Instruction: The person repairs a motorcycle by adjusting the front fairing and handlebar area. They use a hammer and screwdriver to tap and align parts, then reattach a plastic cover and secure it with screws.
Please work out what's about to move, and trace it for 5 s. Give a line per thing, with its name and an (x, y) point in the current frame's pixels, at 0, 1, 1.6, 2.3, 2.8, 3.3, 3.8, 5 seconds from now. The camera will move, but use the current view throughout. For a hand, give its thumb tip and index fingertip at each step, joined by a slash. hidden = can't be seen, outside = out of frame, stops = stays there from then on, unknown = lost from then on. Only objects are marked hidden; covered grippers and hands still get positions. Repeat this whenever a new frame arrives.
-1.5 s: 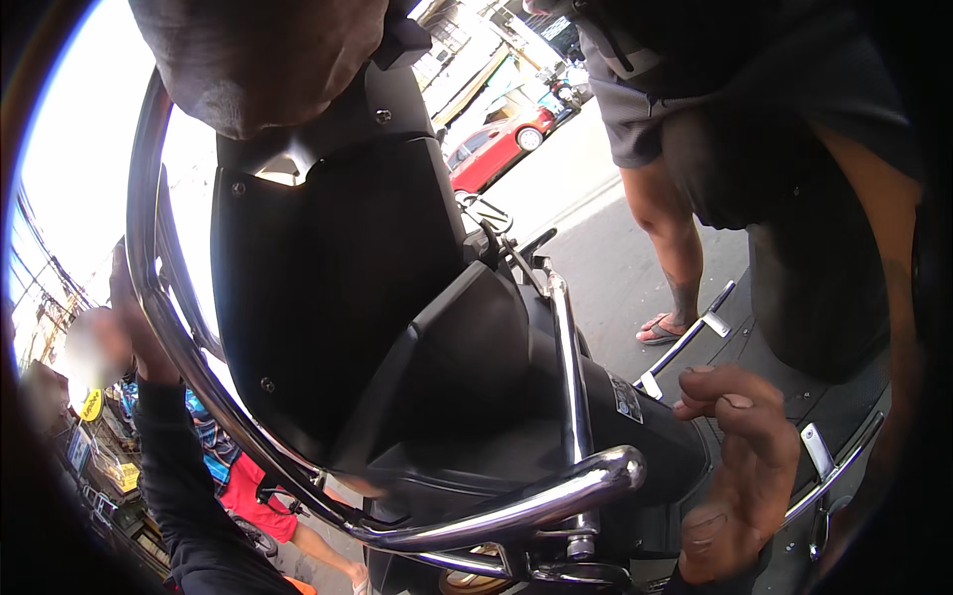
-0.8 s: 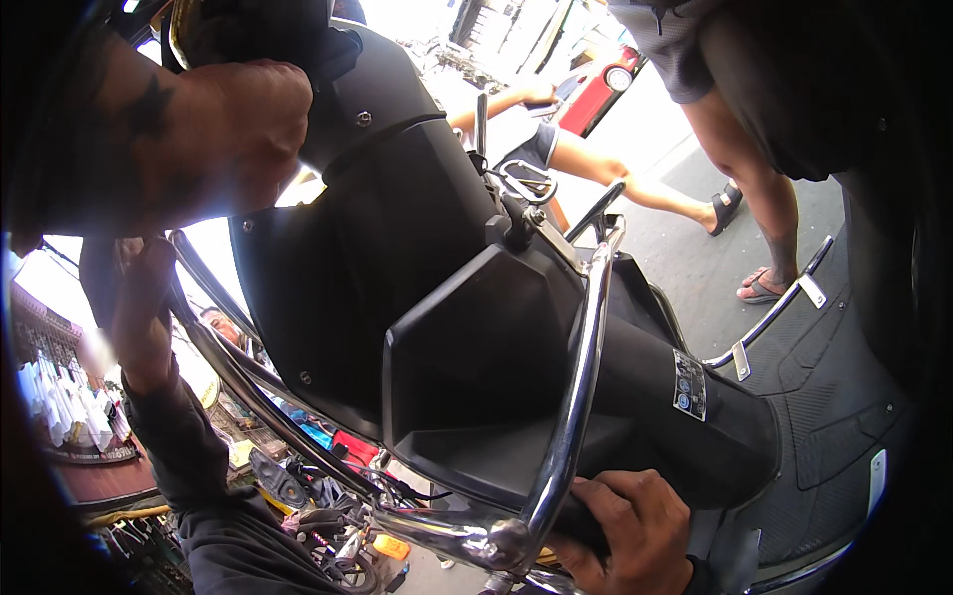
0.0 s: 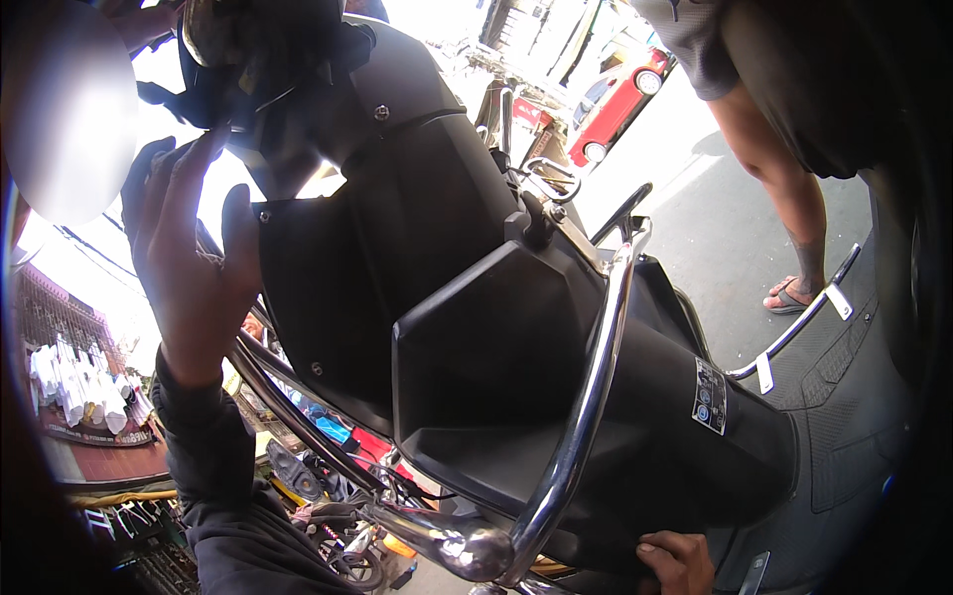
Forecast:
left hand: (243, 206)/(187, 116) (199, 95)/(196, 85) (86, 220)/(47, 169) (84, 303)/(78, 191) (141, 121)/(97, 43) (150, 130)/outside (90, 130)/(152, 31) (196, 281)/(188, 279)
right hand: outside/(645, 547) outside/(628, 585) outside/(631, 588) outside/(631, 591) outside/(628, 592) outside/(629, 586) outside/(636, 593) unknown

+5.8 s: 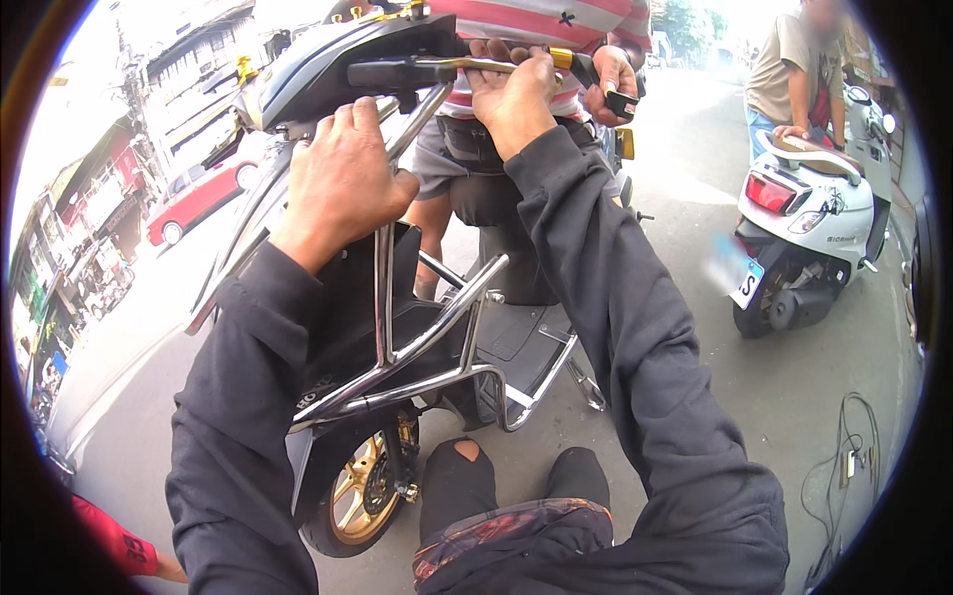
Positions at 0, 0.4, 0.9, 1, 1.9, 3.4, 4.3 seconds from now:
motorcycle handlebar with black cowl: (350, 67) (318, 83) (350, 78) (348, 82) (256, 12) (244, 22) (241, 20)
left hand: (391, 168)/(364, 112) (399, 176)/(365, 130) (352, 147)/(333, 108) (325, 106)/(311, 57) (303, 44)/(306, 25) (268, 90)/(276, 63) (264, 93)/(272, 60)
right hand: (536, 52)/(516, 52) (513, 17)/(483, 23) (426, 46)/(428, 34) (458, 95)/(462, 59) (510, 372)/(494, 338) (489, 419)/(481, 413) (479, 426)/(478, 408)

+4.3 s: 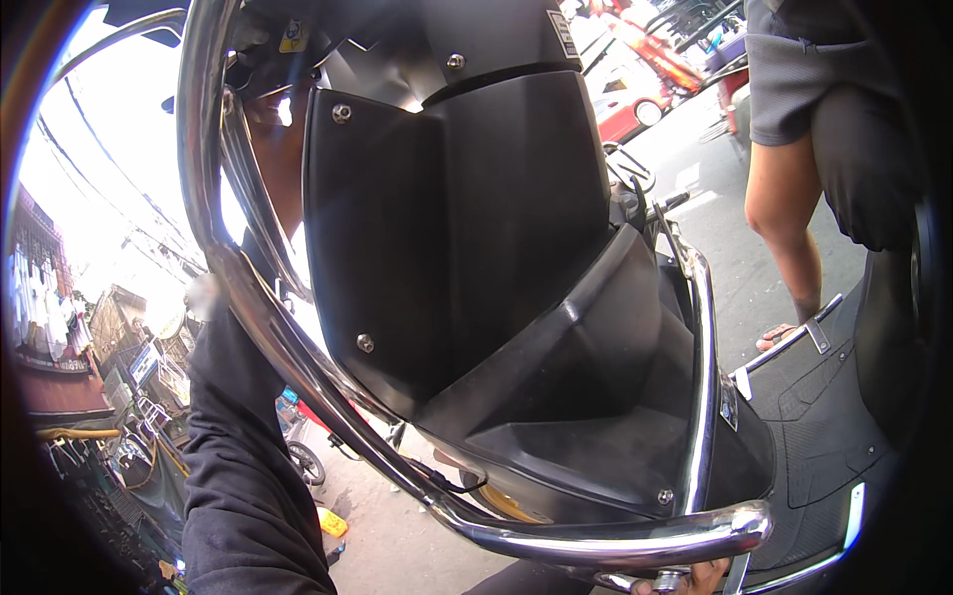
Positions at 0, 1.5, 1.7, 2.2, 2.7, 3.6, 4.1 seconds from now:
motorcycle handlebar with black cowl: (305, 27) (334, 14) (370, 21) (378, 40) (325, 64) (350, 49) (369, 39)
left hand: (282, 103)/(265, 74) (370, 92)/(300, 81) (386, 110)/(310, 83) (370, 125)/(325, 79) (358, 107)/(323, 57) (364, 107)/(317, 58) (363, 103)/(315, 56)
right hand: (623, 590)/(632, 579) outside/(694, 593) outside (150, 269)/(133, 176) (278, 59)/(260, 23) (286, 41)/outside (269, 28)/outside

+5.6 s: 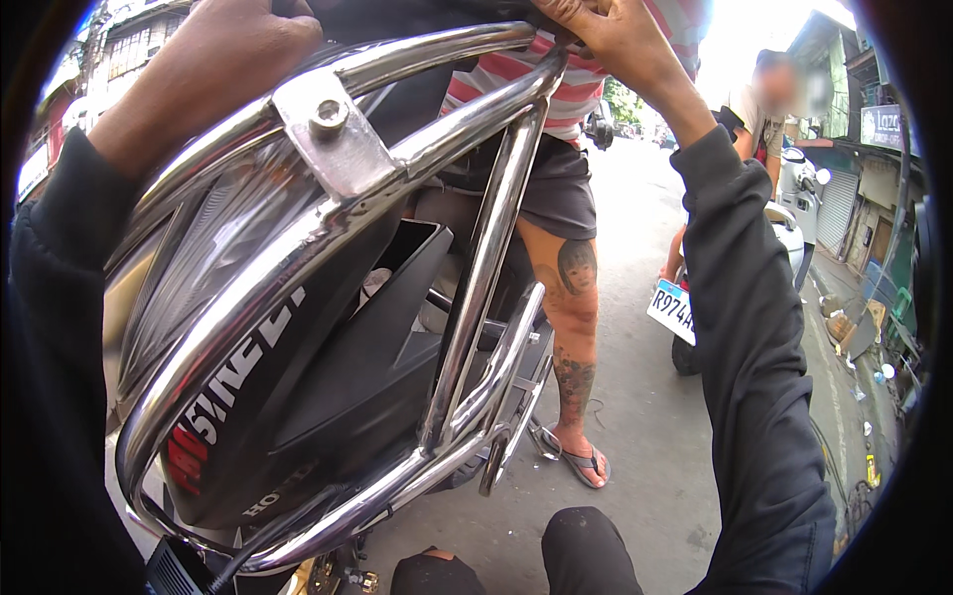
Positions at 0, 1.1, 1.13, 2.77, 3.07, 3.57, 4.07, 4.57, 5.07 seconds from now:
motorcycle handlebar with black cowl: (410, 15) outside outside hidden hidden hidden hidden hidden hidden
left hand: (304, 28)/(322, 1) (407, 51)/(399, 13) (405, 51)/(399, 13) (818, 516)/(837, 486) unknown
right hand: outside/(543, 1) (518, 12)/(529, 23) (517, 12)/(528, 23) (708, 584)/(710, 576) unknown

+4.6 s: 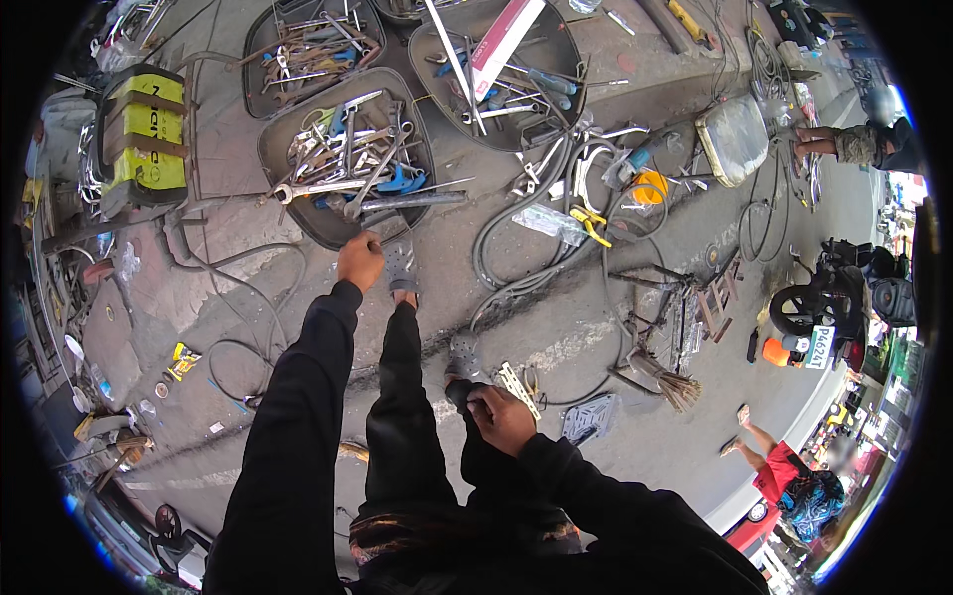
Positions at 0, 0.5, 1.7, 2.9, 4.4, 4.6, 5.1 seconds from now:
screwdriver with blue and black handle: hidden hidden (576, 146) (532, 185) (509, 137) stops
left hand: (376, 244)/(377, 237) (378, 196)/(363, 173) (558, 144)/(552, 126) (526, 151)/(533, 143) (545, 88)/(543, 95) (467, 143)/(468, 142) (310, 199)/(311, 184)
right hand: (470, 412)/(475, 403) (435, 344)/(443, 339) (516, 295)/(513, 288) (484, 312)/(484, 303) (513, 293)/(506, 279) (513, 289)/(511, 282) (499, 312)/(496, 307)

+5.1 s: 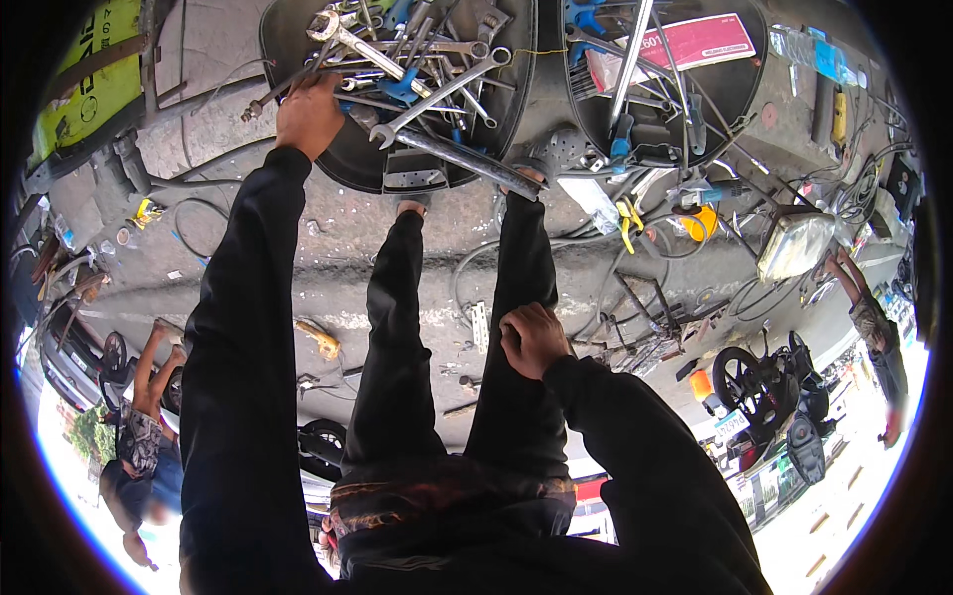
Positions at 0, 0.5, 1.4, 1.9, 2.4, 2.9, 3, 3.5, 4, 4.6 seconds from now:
long blue-handled screwdriver: hidden (375, 134) (363, 121) (369, 130) (369, 245) (474, 341) (452, 340) (442, 403) (438, 558) (455, 471)
hammer with dark metal pipe handle: (451, 153) (451, 153) (451, 153) (451, 153) (451, 153) (468, 132) (448, 124) (461, 295) (472, 412) (535, 455)
left hand: (327, 101)/(334, 79) (359, 113)/(368, 90) (359, 133)/(355, 120) (346, 123)/(349, 107) (347, 307)/(327, 312) (452, 101)/(450, 115) (453, 85)/(458, 92) (553, 289)/(545, 288) (474, 402)/(468, 407) (520, 460)/(523, 452)
right hand: (510, 333)/(509, 328) (488, 338)/(490, 335) (468, 343)/(470, 337) (456, 342)/(457, 336) (360, 245)/(349, 257) (476, 336)/(466, 341) (452, 340)/(443, 343) (433, 409)/(426, 406) (438, 560)/(441, 552) (443, 480)/(440, 471)

